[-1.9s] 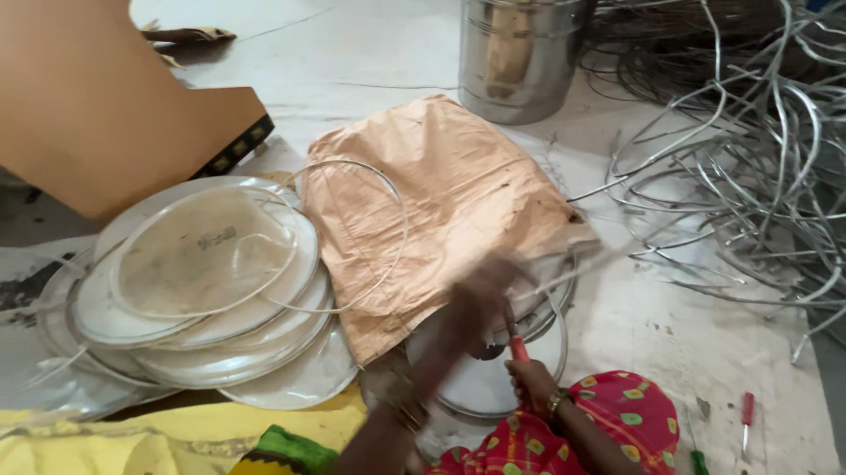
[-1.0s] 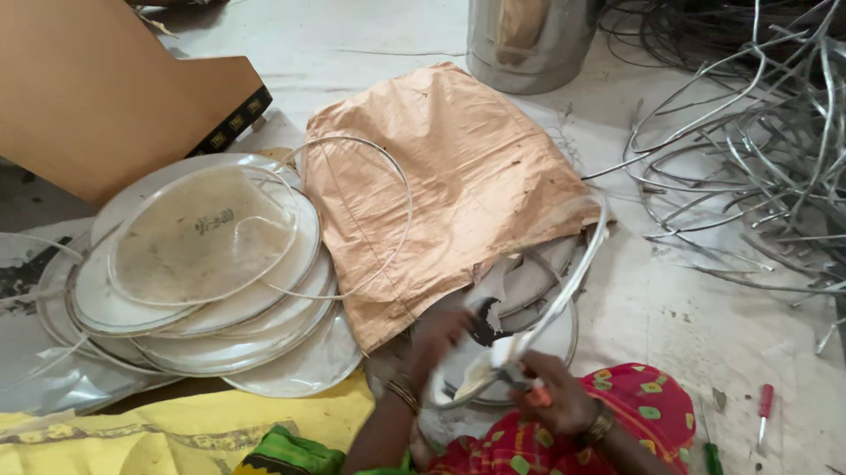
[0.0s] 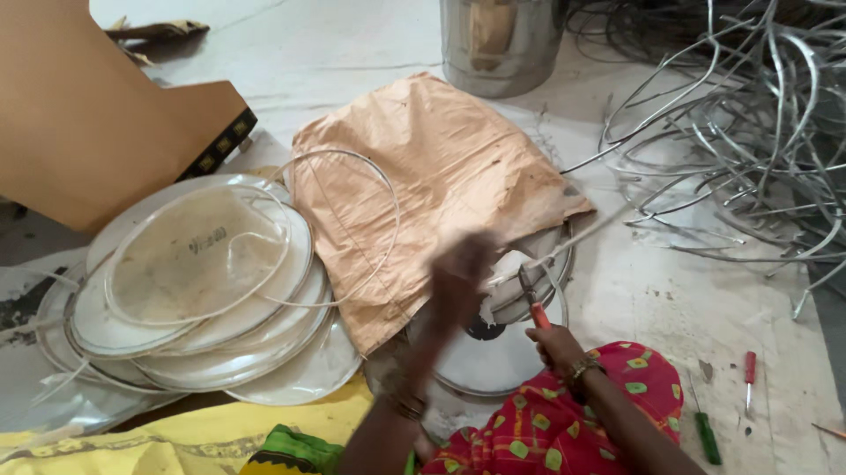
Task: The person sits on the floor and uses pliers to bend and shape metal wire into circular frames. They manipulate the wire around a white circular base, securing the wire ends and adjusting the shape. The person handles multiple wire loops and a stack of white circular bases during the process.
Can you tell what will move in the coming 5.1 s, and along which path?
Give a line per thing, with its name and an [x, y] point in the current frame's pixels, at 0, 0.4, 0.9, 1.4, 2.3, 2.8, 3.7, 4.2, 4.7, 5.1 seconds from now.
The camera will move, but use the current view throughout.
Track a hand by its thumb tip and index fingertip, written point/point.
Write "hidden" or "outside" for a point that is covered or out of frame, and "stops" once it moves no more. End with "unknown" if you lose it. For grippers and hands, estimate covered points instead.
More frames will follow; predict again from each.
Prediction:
red-handled pliers: [537, 310] [567, 285] [602, 295] [581, 285] [583, 279] [602, 293] [598, 309] [591, 297] [591, 289] [593, 283]
metal hoop with white scrap: [555, 248] [399, 238] [495, 313] [482, 310] [484, 325] stops
left hand: [485, 260]/[488, 251] [349, 280]/[369, 281] [414, 237]/[409, 230] [489, 265]/[479, 260] [494, 276]/[474, 274] [498, 284]/[473, 282] [494, 285]/[471, 284] [492, 280]/[473, 280] [495, 279]/[475, 278] [498, 279]/[480, 278]
right hand: [525, 332]/[532, 344] [584, 315]/[617, 297] [600, 310]/[670, 298] [586, 302]/[607, 280] [613, 274]/[621, 253] [648, 319]/[644, 313] [653, 363]/[652, 350] [637, 330]/[643, 321] [639, 316]/[639, 294] [624, 292]/[635, 268]

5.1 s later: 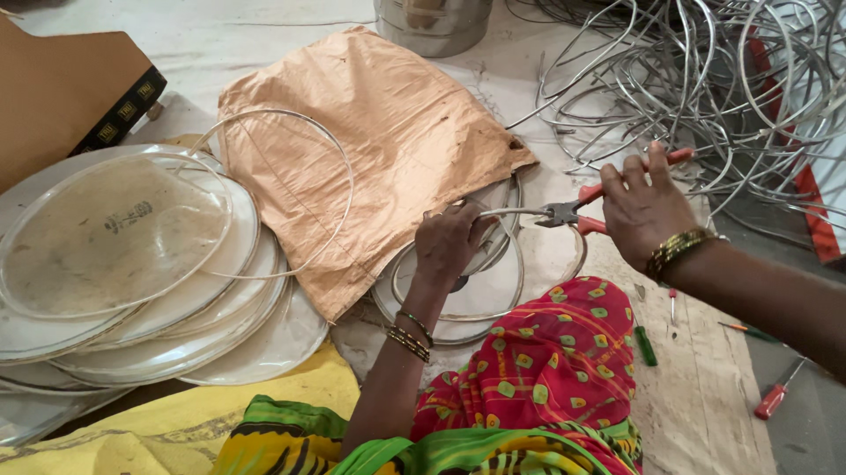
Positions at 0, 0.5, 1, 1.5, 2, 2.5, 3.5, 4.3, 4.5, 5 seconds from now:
red-handled pliers: [584, 210] [574, 205] [565, 203] [573, 215] [573, 208] [577, 190] [576, 194] [563, 210] [571, 216] [560, 209]
metal hoop with white scrap: [489, 265] [487, 264] [482, 260] [484, 262] [485, 262] [484, 259] [484, 261] [470, 245] [479, 241] [474, 229]
left hand: [496, 218]/[476, 220] [495, 218]/[475, 222] [473, 213]/[451, 221] [480, 218]/[457, 225] [483, 216]/[464, 220] [481, 215]/[462, 218] [484, 215]/[470, 214] [468, 217]/[442, 222] [473, 219]/[439, 226] [459, 230]/[432, 236]
right hand: [616, 212]/[621, 191] [604, 211]/[609, 195] [613, 217]/[616, 210] [627, 250]/[623, 237] [629, 228]/[631, 228] [623, 194]/[644, 193] [615, 191]/[638, 176] [616, 209]/[625, 191] [621, 226]/[637, 202] [627, 204]/[622, 183]

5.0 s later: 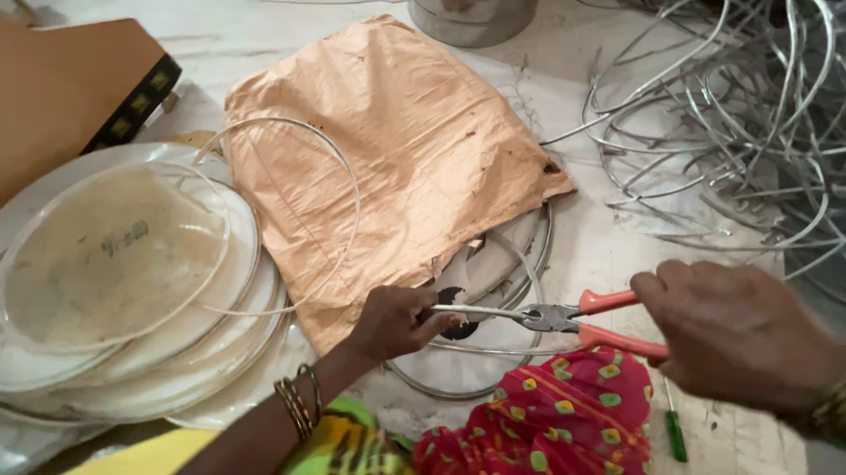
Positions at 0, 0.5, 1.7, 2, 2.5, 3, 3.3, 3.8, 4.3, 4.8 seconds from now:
red-handled pliers: [584, 321] [526, 330] [480, 370] [475, 353] [448, 330] [450, 338] [448, 342] [469, 364] [458, 362] [449, 342]
metal hoop with white scrap: [473, 329] [416, 348] [397, 394] [395, 380] [365, 370] [381, 391] [380, 399] [394, 406] [386, 393] [384, 385]
left hand: [457, 322]/[426, 321] [429, 320]/[400, 319] [363, 382]/[342, 376] [358, 373]/[344, 368] [342, 353]/[313, 366] [345, 369]/[321, 380] [343, 392]/[325, 395] [341, 400]/[330, 397] [320, 389]/[308, 391] [326, 367]/[313, 371]
right hand: [673, 339]/[670, 304] [580, 354]/[560, 309] [538, 399]/[538, 340] [532, 372]/[521, 315] [489, 344]/[484, 298] [511, 361]/[488, 302] [522, 362]/[485, 295] [525, 383]/[491, 314] [481, 384]/[470, 329] [474, 359]/[456, 309]

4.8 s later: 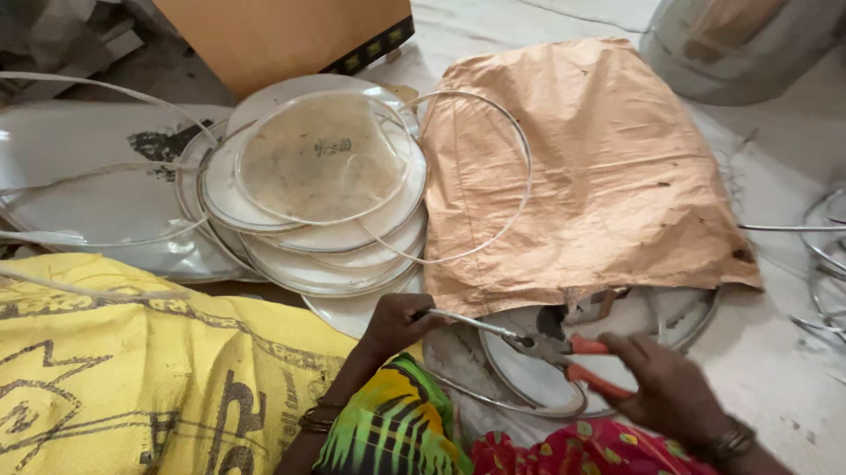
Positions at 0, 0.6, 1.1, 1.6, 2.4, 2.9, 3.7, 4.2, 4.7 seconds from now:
red-handled pliers: [571, 359] [527, 391] [595, 371] [551, 354] [512, 398] [550, 416] [566, 386] [557, 386] [537, 361]
metal hoop with white scrap: [492, 363] [492, 361] [548, 314] [591, 309] [591, 281] [563, 198] [582, 193] [563, 205] [554, 211]
left hand: [448, 321]/[433, 319] [447, 317]/[428, 320] [516, 252]/[489, 248] [581, 281]/[554, 248] [609, 292]/[584, 290] [527, 151]/[541, 174] [552, 148]/[571, 174] [538, 159]/[556, 180] [561, 194]/[551, 187]
right hand: [590, 387]/[595, 332] [557, 430]/[564, 436] [661, 441]/[587, 351] [568, 407]/[542, 359] [538, 450]/[503, 406] outside/[545, 431] [608, 456]/[554, 376] [574, 439]/[542, 391] [547, 390]/[513, 352]

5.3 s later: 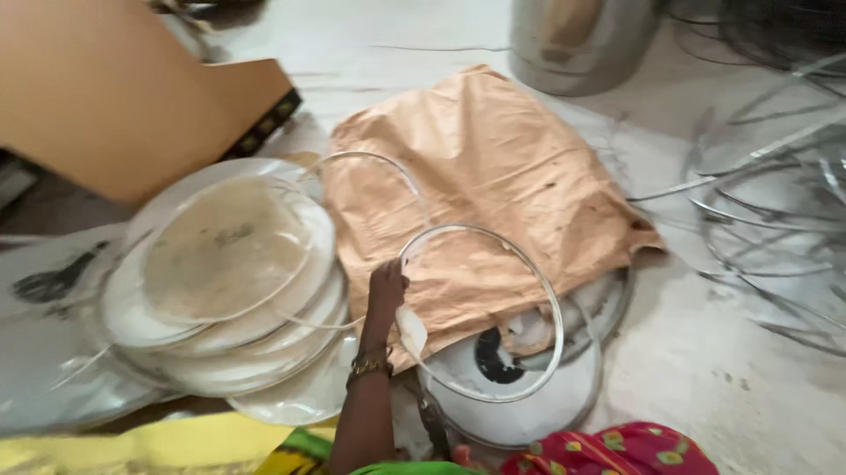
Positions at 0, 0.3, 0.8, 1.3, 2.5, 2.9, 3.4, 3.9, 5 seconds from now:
red-handled pliers: [438, 433] [446, 428] outside outside outside outside outside stops
metal hoop with white scrap: [478, 313] [481, 303] [444, 297] [423, 329] [438, 322] [437, 320] [475, 364] [485, 354] [515, 406]
left hand: [401, 269]/[403, 265] [386, 272]/[412, 265] [412, 261]/[409, 243] [415, 261]/[418, 248] [402, 267]/[389, 280] [414, 291]/[380, 295] [448, 316]/[433, 316] [466, 321]/[457, 322] [464, 303]/[472, 277]
right hand: [463, 411]/[421, 415] [453, 458]/[430, 442] outside/[440, 444] outside/[501, 447] outside outside outside [842, 467]/[845, 468] [567, 437]/[568, 423]

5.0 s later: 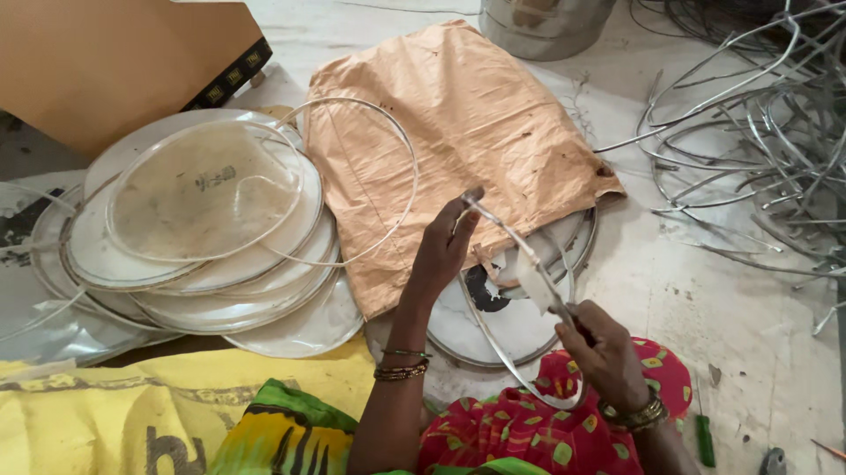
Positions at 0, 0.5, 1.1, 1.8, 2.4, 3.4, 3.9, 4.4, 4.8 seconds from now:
metal hoop with white scrap: [518, 303] [514, 310] [500, 321] [510, 322] [517, 326] [499, 338] [486, 327] [468, 332] [470, 332]
small red screwdriver: hidden [565, 332] [547, 311] [518, 277] [519, 275] [489, 284] [495, 259] [485, 280] [476, 278]
left hand: [475, 212]/[478, 193] [468, 216]/[485, 215] [443, 227]/[444, 250] [474, 233]/[454, 255] [488, 236]/[462, 261] [460, 237]/[443, 259] [458, 229]/[448, 255] [456, 241]/[436, 270] [456, 242]/[439, 265]
right hand: [561, 327]/[560, 319] [564, 351]/[568, 355] [575, 320]/[566, 308] [544, 302]/[538, 281] [544, 290]/[542, 283] [503, 285]/[501, 302] [500, 267]/[509, 261] [488, 288]/[492, 297] [476, 286]/[468, 300]

